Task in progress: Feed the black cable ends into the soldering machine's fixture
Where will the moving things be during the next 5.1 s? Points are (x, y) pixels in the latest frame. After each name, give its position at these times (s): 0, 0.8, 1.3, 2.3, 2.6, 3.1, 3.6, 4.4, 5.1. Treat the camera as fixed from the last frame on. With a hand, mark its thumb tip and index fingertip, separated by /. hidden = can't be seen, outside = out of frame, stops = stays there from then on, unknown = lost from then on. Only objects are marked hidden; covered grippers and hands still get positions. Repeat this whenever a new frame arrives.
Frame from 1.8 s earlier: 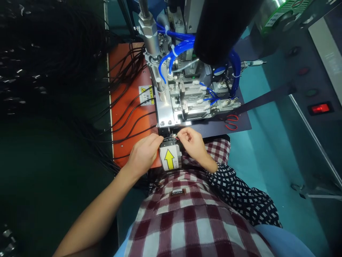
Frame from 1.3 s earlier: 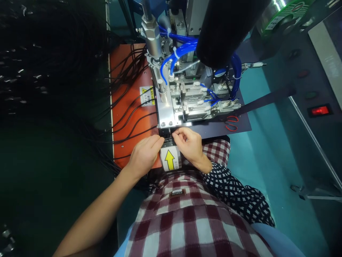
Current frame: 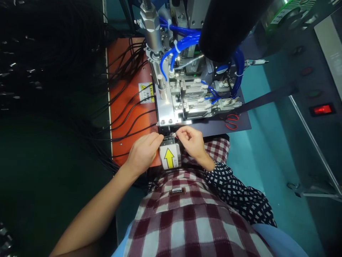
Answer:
black cable: (165, 136) (166, 137) (166, 137) (167, 137) (168, 137) (166, 138) (163, 136) (163, 137) (173, 138)
left hand: (158, 141)/(164, 138) (158, 141)/(163, 138) (157, 141)/(164, 138) (157, 141)/(164, 138) (156, 141)/(164, 138) (157, 141)/(164, 138) (158, 141)/(164, 137) (156, 140)/(162, 138) (162, 146)/(168, 137)

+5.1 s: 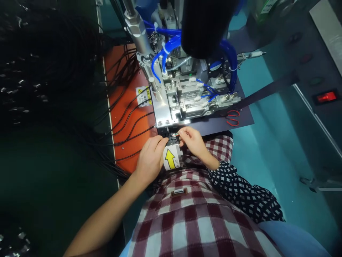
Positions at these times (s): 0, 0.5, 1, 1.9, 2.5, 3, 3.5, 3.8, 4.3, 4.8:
black cable: (168, 138) (174, 137) (164, 140) (133, 133) stops
black cable: hidden hidden hidden hidden hidden (122, 166) (157, 163) (163, 158) (171, 161) (175, 153)
left hand: (162, 147)/(168, 138) (167, 146)/(174, 137) (157, 153)/(163, 139) (154, 155)/(154, 140) (145, 143)/(150, 132) (117, 172)/(123, 173) (104, 167)/(111, 160) (113, 165)/(116, 161) (166, 167)/(172, 161) (171, 157)/(175, 157)
right hand: (178, 131)/(179, 136) (177, 133)/(178, 137) (179, 130)/(178, 136) (188, 132)/(188, 137) (199, 133)/(199, 139) (195, 140)/(197, 146) (180, 159)/(171, 150) (180, 168)/(174, 161) (175, 166)/(174, 156) (181, 152)/(180, 161)

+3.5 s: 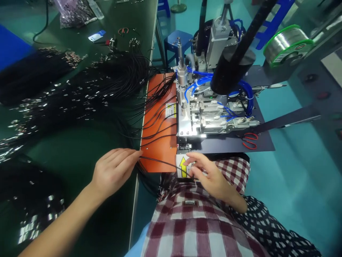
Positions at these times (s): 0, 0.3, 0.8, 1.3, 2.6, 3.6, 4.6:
black cable: (174, 166) (179, 162) (186, 167) (190, 161) (189, 158) stops
left hand: (136, 159)/(142, 154) (140, 160)/(143, 157) (181, 171)/(187, 167) (186, 163)/(189, 164) (185, 162)/(189, 161) (186, 162)/(189, 162) (188, 160)/(189, 161)
right hand: (194, 167)/(188, 157) (194, 174)/(189, 167) (189, 172)/(189, 163) (195, 161)/(194, 169) (199, 164)/(191, 160) (196, 160)/(193, 160) (193, 160)/(192, 163)

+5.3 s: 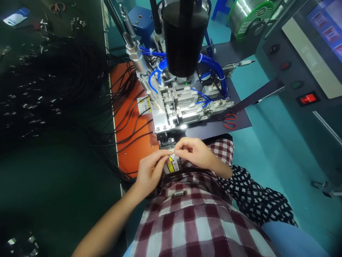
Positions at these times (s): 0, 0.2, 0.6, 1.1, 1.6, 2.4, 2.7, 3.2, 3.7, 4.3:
right hand: (175, 152)/(175, 154) (175, 155)/(175, 157) (174, 161)/(174, 162) (167, 161)/(171, 163) (169, 161)/(170, 165) (168, 155)/(171, 157) (168, 155)/(172, 156) (168, 155)/(172, 156) (169, 156)/(172, 158) (167, 159)/(169, 162)

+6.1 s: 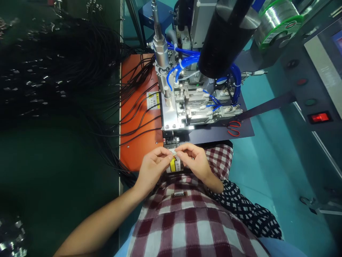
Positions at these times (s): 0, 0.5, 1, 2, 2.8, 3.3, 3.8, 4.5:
black cable: (173, 155) (175, 155) (172, 147) (173, 140) stops
left hand: (173, 154)/(171, 157) (174, 156)/(173, 158) (170, 149)/(172, 149) (164, 145)/(171, 141) stops
right hand: (176, 153)/(175, 153) (177, 152)/(179, 157) (182, 142)/(183, 146) (179, 136)/(182, 141) stops

